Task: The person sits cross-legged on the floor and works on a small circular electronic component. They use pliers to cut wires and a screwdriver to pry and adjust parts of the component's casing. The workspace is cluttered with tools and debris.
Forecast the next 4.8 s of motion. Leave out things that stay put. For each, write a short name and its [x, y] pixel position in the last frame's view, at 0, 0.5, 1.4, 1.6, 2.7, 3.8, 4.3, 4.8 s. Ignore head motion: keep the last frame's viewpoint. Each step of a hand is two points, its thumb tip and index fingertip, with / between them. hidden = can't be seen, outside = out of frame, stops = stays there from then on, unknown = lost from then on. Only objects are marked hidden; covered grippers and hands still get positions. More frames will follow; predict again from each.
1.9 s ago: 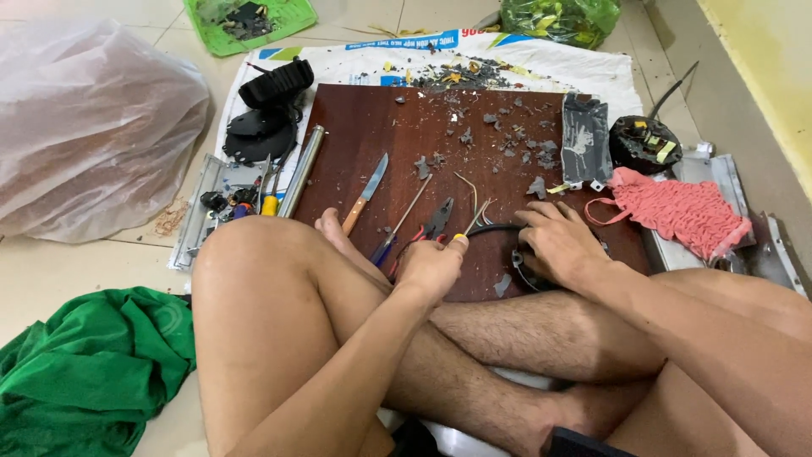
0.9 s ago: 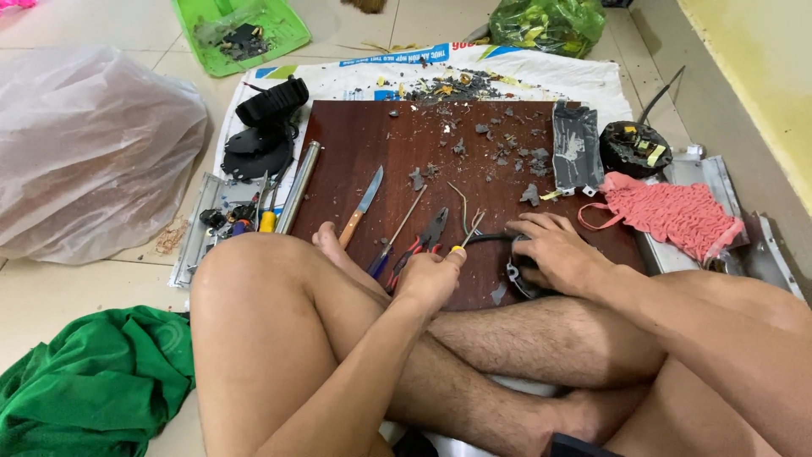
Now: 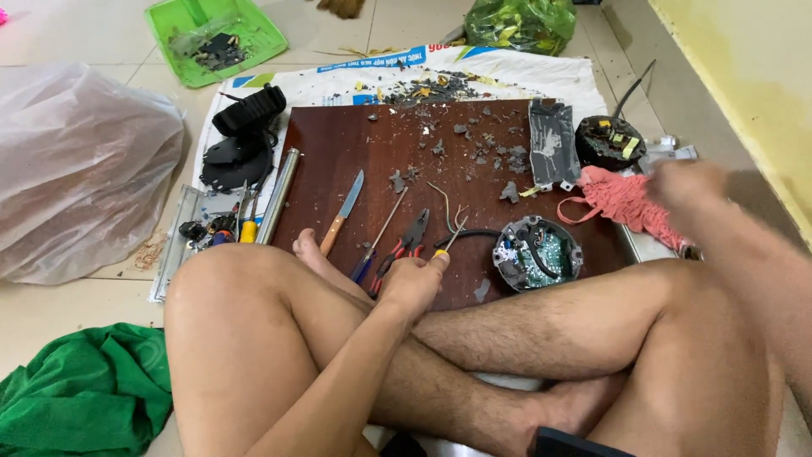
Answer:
round black housing with green circuit board and cable: [537, 255] [537, 255] [530, 245] [533, 249] [524, 240] [521, 248] stops
yellow and red handled screwdriver: [443, 253] [443, 262] [426, 229] [407, 226] stops
blue handled long screwdriver: [378, 239] [378, 239] [378, 239] [385, 230] [444, 256] [445, 256] [458, 258] [438, 255]
left hand: [439, 257]/[438, 285] [450, 278]/[441, 281] [416, 259]/[404, 251] [402, 245]/[387, 240] [428, 263]/[431, 262] [428, 268]/[426, 270] [429, 269]/[431, 275] [474, 251]/[468, 250]
right hand: [659, 168]/[657, 174] [508, 247]/[540, 222] [526, 253]/[543, 214] [536, 255]/[536, 211] [527, 217]/[536, 205] [528, 225]/[531, 219] [518, 232]/[523, 230] [520, 232]/[520, 225]

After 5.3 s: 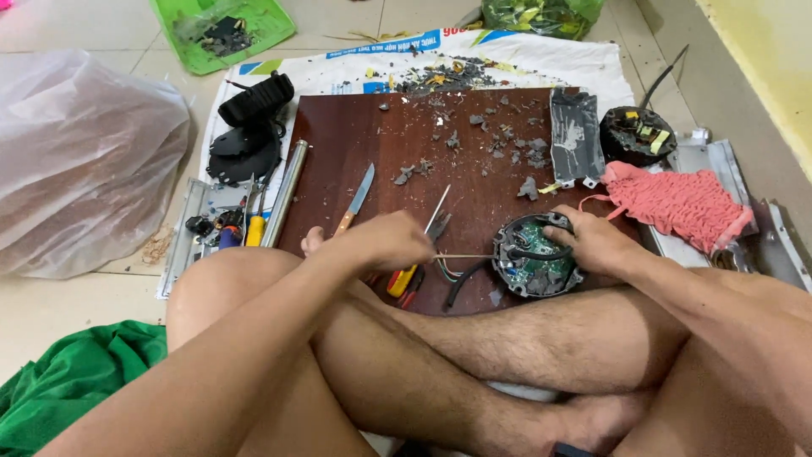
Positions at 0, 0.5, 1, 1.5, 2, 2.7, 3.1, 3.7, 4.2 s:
blue handled long screwdriver: [435, 256] [465, 243] [437, 260] [459, 250] [444, 255] [446, 256] [447, 260] [485, 256] hidden
left hand: [426, 261]/[426, 263] [453, 232]/[448, 236] [426, 262]/[428, 267] [450, 247]/[430, 239] [437, 255]/[419, 272] [437, 256]/[418, 266] [443, 259]/[416, 264] [461, 262]/[448, 262] [505, 290]/[499, 289]
right hand: [543, 234]/[542, 224] [536, 236]/[538, 228] [544, 239]/[542, 230] [546, 234]/[545, 224] [550, 230]/[551, 226] [498, 251]/[525, 236] [490, 256]/[520, 257] [512, 252]/[528, 253] [508, 253]/[512, 252]

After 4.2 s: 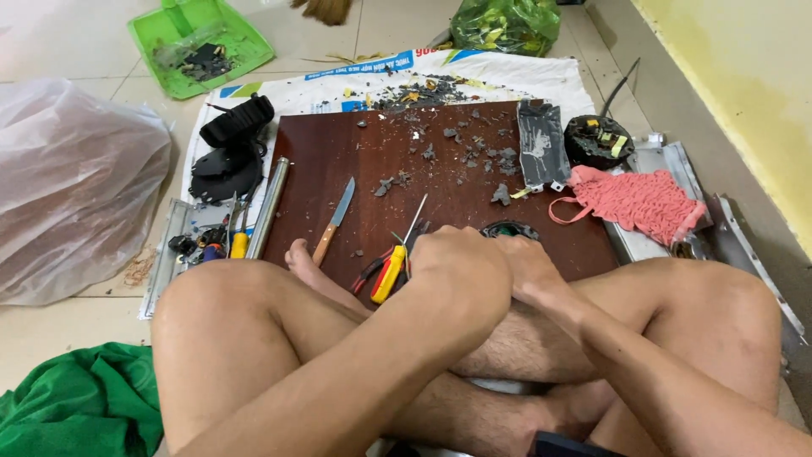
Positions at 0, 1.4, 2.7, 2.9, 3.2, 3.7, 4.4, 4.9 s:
round black housing with green circuit board and cable: [510, 249] [503, 247] [489, 260] [493, 260] [493, 262] [499, 262] [501, 261] [485, 260]
blue handled long screwdriver: hidden [417, 261] [365, 233] stops
left hand: [473, 283]/[470, 283] [407, 267]/[420, 264] [493, 243]/[470, 229] [487, 273]/[470, 230] [484, 263]/[475, 232] [480, 250]/[475, 233] [469, 255]/[472, 233] [468, 255]/[454, 239]
right hand: [479, 251]/[485, 251] [495, 239]/[500, 251] [481, 236]/[485, 259] [479, 240]/[486, 264] [483, 247]/[494, 270] [481, 250]/[501, 269] [480, 253]/[502, 269] [469, 247]/[487, 257]

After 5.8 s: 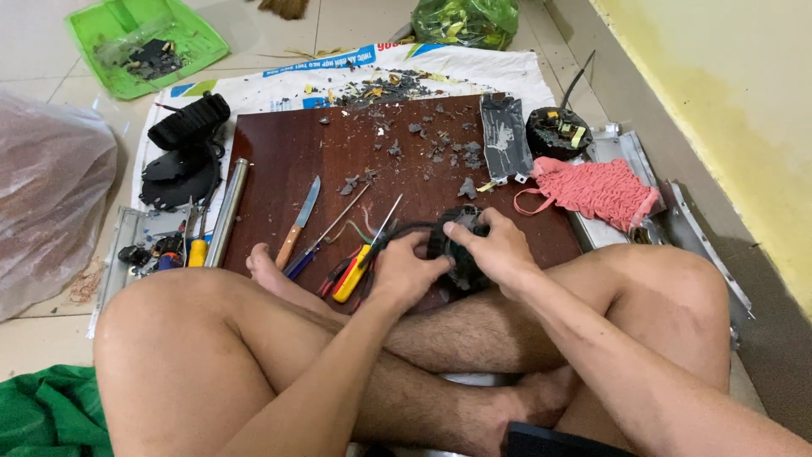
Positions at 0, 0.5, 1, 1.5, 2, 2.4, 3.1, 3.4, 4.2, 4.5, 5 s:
round black housing with green circuit board and cable: [462, 251] [442, 245] [444, 240] [450, 245] [454, 240] [451, 241] [444, 244] [422, 261] [431, 266] [434, 261] [436, 269]
left hand: [451, 265]/[438, 242] [426, 259]/[417, 231] [439, 230]/[434, 213] [446, 222]/[438, 214] [443, 249]/[425, 238] [439, 239]/[420, 232] [426, 251]/[412, 239] [399, 268]/[389, 251] [403, 260]/[387, 242] [407, 250]/[401, 232] [437, 264]/[404, 255]
right hand: [442, 229]/[467, 232] [451, 230]/[462, 244] [450, 212]/[462, 222] [427, 221]/[461, 236] [452, 244]/[447, 245] [446, 245]/[476, 236] [449, 249]/[477, 219] [467, 251]/[464, 223] [460, 244]/[454, 236] [448, 225]/[447, 227] [440, 231]/[439, 233]

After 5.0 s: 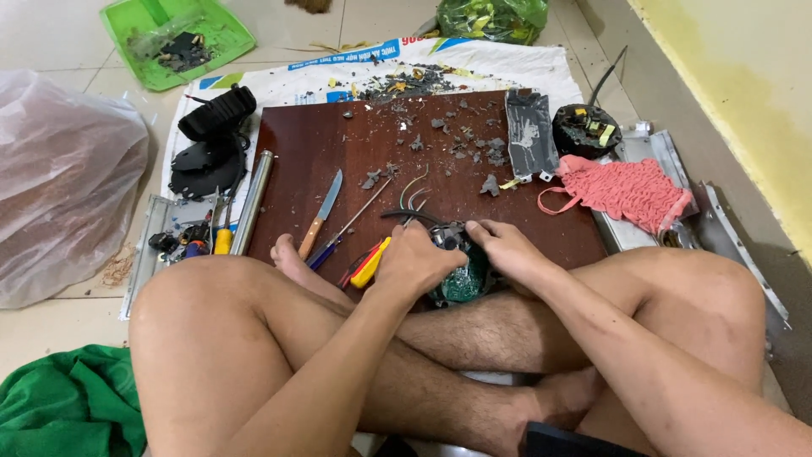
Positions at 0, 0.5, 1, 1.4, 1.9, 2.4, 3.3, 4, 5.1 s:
left hand: [460, 259]/[426, 248] [460, 265]/[431, 252] [457, 248]/[449, 243] [459, 250]/[450, 244] [462, 250]/[453, 240] [462, 246]/[448, 236] [454, 248]/[434, 239] [451, 249]/[440, 237] [458, 251]/[442, 237]
right hand: [463, 226]/[460, 229] [464, 226]/[462, 229] [460, 223]/[458, 232] [456, 222]/[456, 236] [456, 222]/[460, 235] [461, 247]/[462, 223] [455, 247]/[463, 233] [452, 242]/[468, 232] [461, 239]/[476, 236]

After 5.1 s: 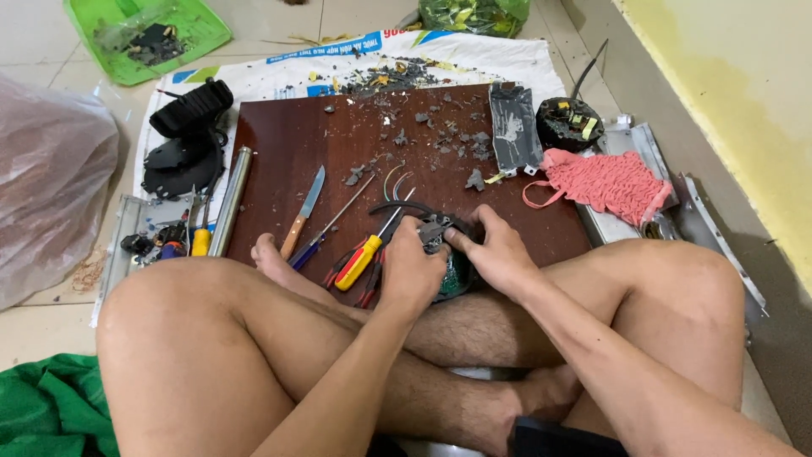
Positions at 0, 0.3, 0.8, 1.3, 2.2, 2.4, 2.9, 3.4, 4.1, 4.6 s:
left hand: [445, 248]/[428, 234] [446, 247]/[427, 234] [445, 249]/[425, 233] [444, 249]/[425, 235] [437, 250]/[410, 245] [437, 244]/[407, 243] [420, 238]/[405, 248] [452, 225]/[403, 233] [416, 296]/[440, 259] [445, 260]/[437, 252]
right hand: [449, 235]/[464, 232] [462, 237]/[462, 221] [456, 238]/[460, 222] [454, 239]/[462, 227] [458, 246]/[459, 234] [457, 246]/[457, 233] [459, 221]/[458, 226] [472, 208]/[470, 224] stops

